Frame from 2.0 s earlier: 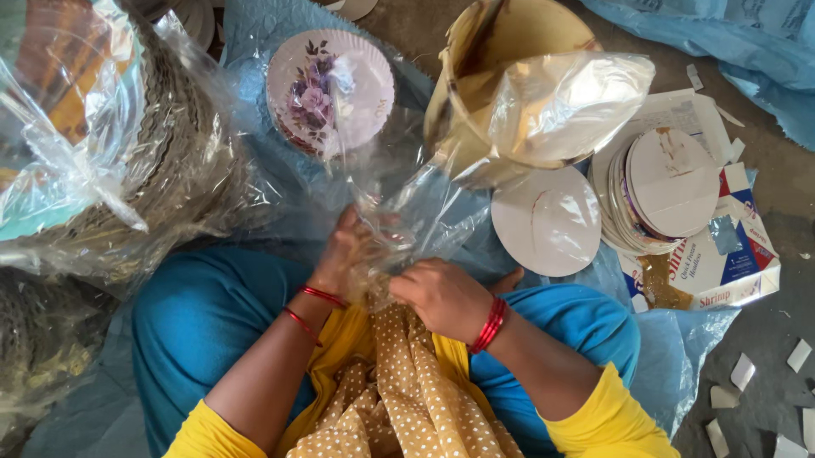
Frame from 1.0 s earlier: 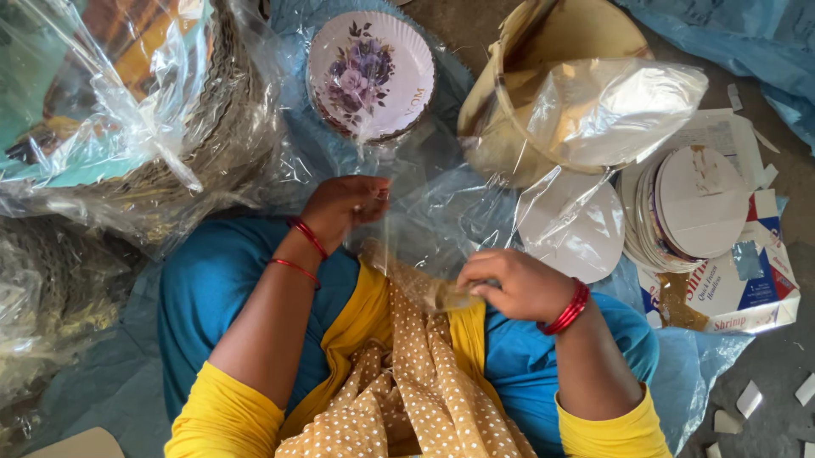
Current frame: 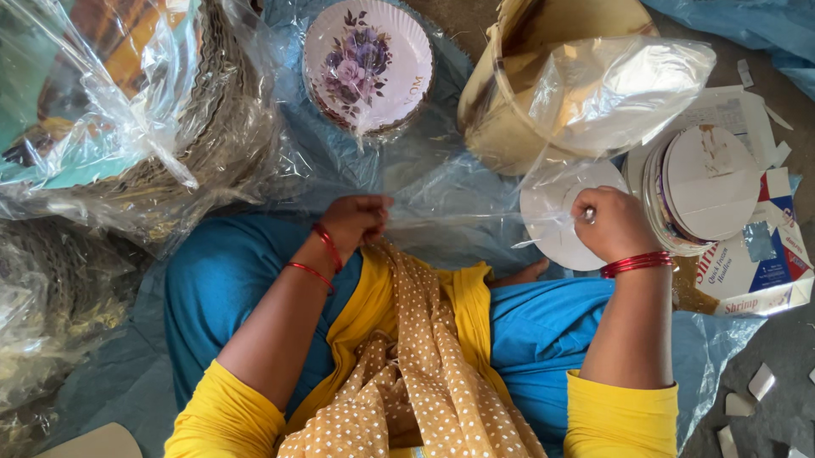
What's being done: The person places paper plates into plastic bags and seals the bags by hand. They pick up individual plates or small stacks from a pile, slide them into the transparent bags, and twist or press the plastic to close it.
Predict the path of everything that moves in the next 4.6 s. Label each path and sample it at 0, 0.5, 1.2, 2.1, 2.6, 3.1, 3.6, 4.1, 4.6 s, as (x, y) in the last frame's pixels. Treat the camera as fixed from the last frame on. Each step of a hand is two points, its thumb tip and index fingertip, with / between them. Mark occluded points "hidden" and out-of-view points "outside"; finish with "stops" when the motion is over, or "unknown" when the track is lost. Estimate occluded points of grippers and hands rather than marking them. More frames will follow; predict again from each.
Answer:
clear plastic bag: (465, 191) (457, 193) (446, 189) (434, 182) (429, 176) (433, 185) (434, 196) (441, 186) (425, 178)
left hand: (383, 217)/(391, 204) (412, 223)/(406, 226) (421, 231)/(420, 232) (416, 230)/(412, 234) (420, 222)/(413, 226) (405, 218)/(402, 229) (411, 231)/(408, 231) (424, 233)/(413, 223) (418, 220)/(409, 233)
right hand: (581, 220)/(577, 212) (500, 221)/(515, 203) (444, 225)/(441, 220) (440, 226)/(439, 222) (443, 225)/(444, 218) (441, 230)/(444, 223) (451, 221)/(448, 220) stops

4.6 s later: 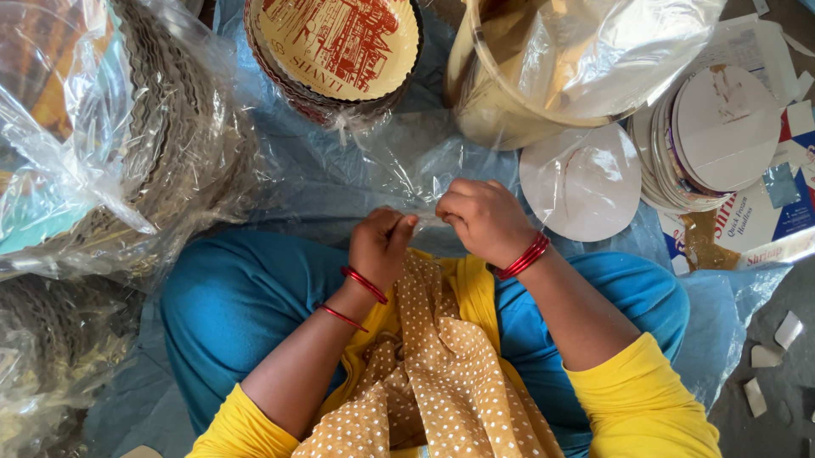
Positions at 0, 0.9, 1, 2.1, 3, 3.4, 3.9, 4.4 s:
clear plastic bag: (414, 172) (434, 173) (434, 174) (413, 175) (422, 176) (416, 173) (427, 177) (424, 175)
left hand: (412, 216)/(404, 231) (416, 226)/(411, 224) (414, 234)/(413, 223) (390, 210)/(406, 216) (395, 205)/(393, 228) (386, 204)/(390, 222) (415, 225)/(396, 203) (413, 217)/(401, 233)

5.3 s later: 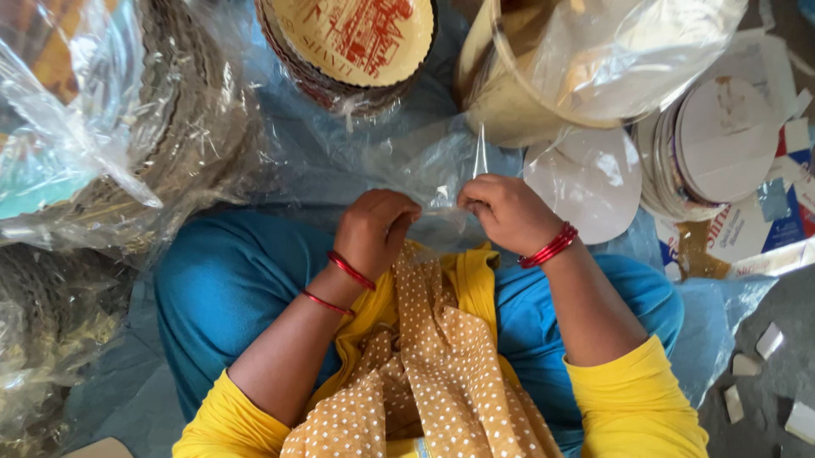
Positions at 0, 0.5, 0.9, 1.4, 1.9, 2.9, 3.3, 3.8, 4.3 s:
clear plastic bag: (427, 172) (425, 180) (429, 183) (431, 174) (432, 166) (432, 183) (419, 177) (440, 177) (443, 178)
left hand: (408, 212)/(416, 207) (414, 237)/(415, 233) (396, 227)/(403, 223) (397, 213)/(397, 194) (407, 222)/(397, 180) (370, 197)/(367, 197) (391, 212)/(391, 207) (426, 224)/(428, 228) (425, 224)/(423, 229)
right hand: (469, 208)/(461, 204) (438, 229)/(441, 226) (440, 232)/(430, 229) (433, 230)/(441, 230) (427, 218)/(444, 220) (487, 182)/(484, 180) (441, 222)/(446, 218) (424, 245)/(441, 224) (432, 230)/(453, 223)

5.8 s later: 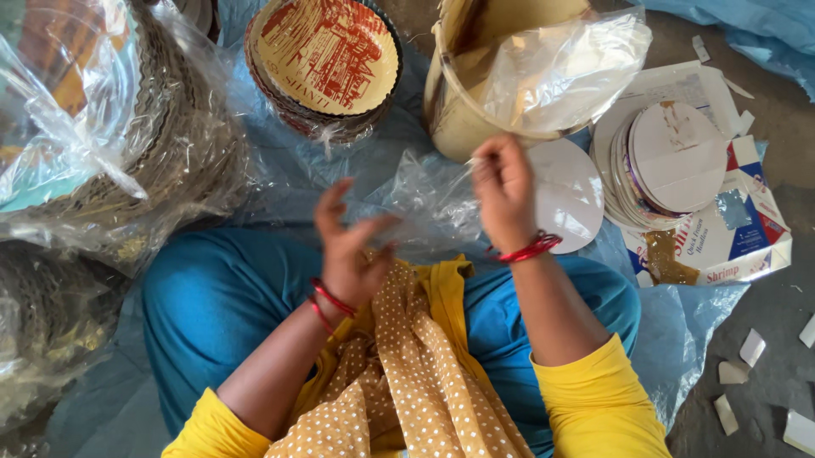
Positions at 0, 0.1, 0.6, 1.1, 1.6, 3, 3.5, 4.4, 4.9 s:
clear plastic bag: (433, 197) (425, 199) (416, 194) (397, 193) (416, 161) (411, 204) hidden hidden hidden
stack of yellow paper plates with red print: (323, 56) (323, 56) (323, 56) (323, 56) (323, 56) (301, 20) (323, 205) (390, 270) (392, 259)
left hand: (377, 240)/(366, 210) (412, 247)/(418, 229) (327, 234)/(345, 191) (342, 260)/(370, 248) (329, 243)/(331, 211) (409, 222)/(410, 213) (297, 195)/(328, 179) (352, 244)/(379, 206) (356, 216)/(353, 222)
right hand: (474, 154)/(477, 156) (444, 178)/(446, 177) (480, 217)/(491, 182) (420, 243)/(416, 152) (437, 220)/(448, 184) (293, 30)/(300, 32) (413, 278)/(395, 263) (439, 206)/(442, 171) (430, 200)/(434, 174)

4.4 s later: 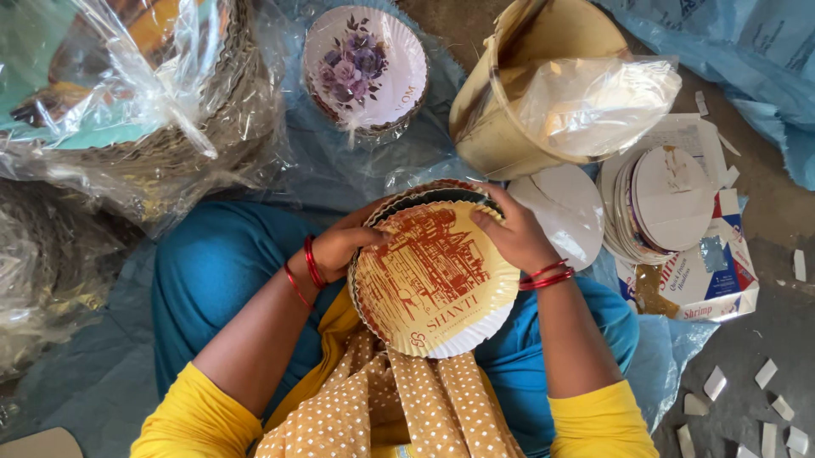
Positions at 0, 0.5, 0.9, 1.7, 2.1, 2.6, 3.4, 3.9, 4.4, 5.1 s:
clear plastic bag: hidden hidden (391, 225) (494, 221) (475, 214) (477, 233) (436, 211) (450, 221) (452, 248) (421, 241)
stack of yellow paper plates with red print: (433, 270) (427, 259) (393, 223) (537, 249) (502, 248) (493, 257) (436, 236) (440, 237) (466, 268) (438, 259)
left hand: (384, 238)/(409, 204) (381, 210)/(373, 215) (332, 176)/(332, 188) (404, 241)/(458, 161) (464, 233)/(479, 166) (378, 265)/(378, 261) (308, 170)/(318, 170) (424, 71)/(416, 77) (462, 238)/(469, 222) (400, 231)/(390, 231)
right hand: (471, 213)/(478, 179) (463, 206)/(468, 181) (443, 298)/(450, 267) (541, 270)/(580, 226) (470, 272)/(468, 224) (557, 217)/(559, 224) (583, 226)/(581, 225) (554, 279)/(542, 279) (489, 202)/(493, 205) (426, 253)/(437, 229)

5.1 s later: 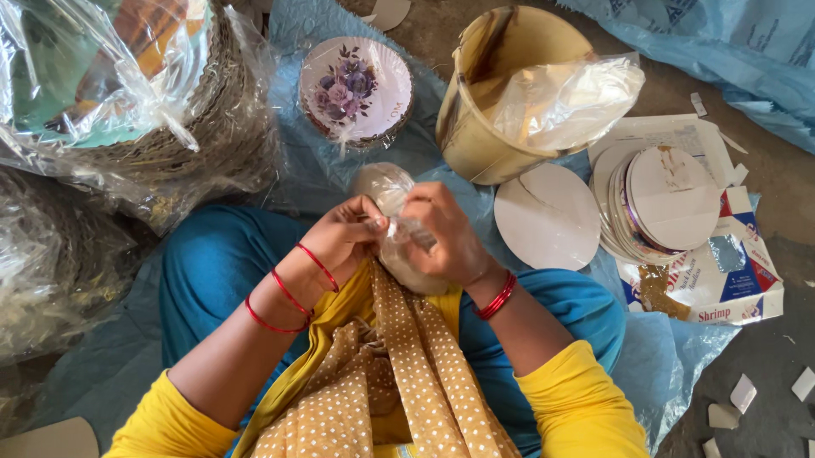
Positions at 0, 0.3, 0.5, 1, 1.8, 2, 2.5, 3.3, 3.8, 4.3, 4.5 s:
clear plastic bag: (397, 226) (385, 227) (376, 227) (377, 239) (361, 256) (359, 256) (405, 202) (424, 216) (411, 223) stops
stack of yellow paper plates with red print: (401, 232) (389, 232) (383, 233) (379, 239) (370, 251) (370, 251) (404, 206) (425, 222) (415, 226) stops
left hand: (383, 222)/(374, 222) (380, 236)/(374, 234) (376, 237)/(383, 229) (336, 258)/(341, 251) (323, 289)/(324, 293) (318, 286)/(321, 290) (409, 171)/(412, 176) (396, 219)/(403, 209) (378, 211)/(380, 207) (377, 216)/(384, 212) (377, 217)/(385, 212)
right hand: (399, 233)/(403, 208) (399, 237)/(396, 234) (394, 265)/(399, 234) (394, 229)/(399, 227) (355, 255)/(344, 229) (352, 273)/(341, 241) (424, 173)/(412, 150) (412, 215)/(411, 205) (405, 211)/(404, 201) (400, 214)/(403, 207) (401, 206)/(401, 200)

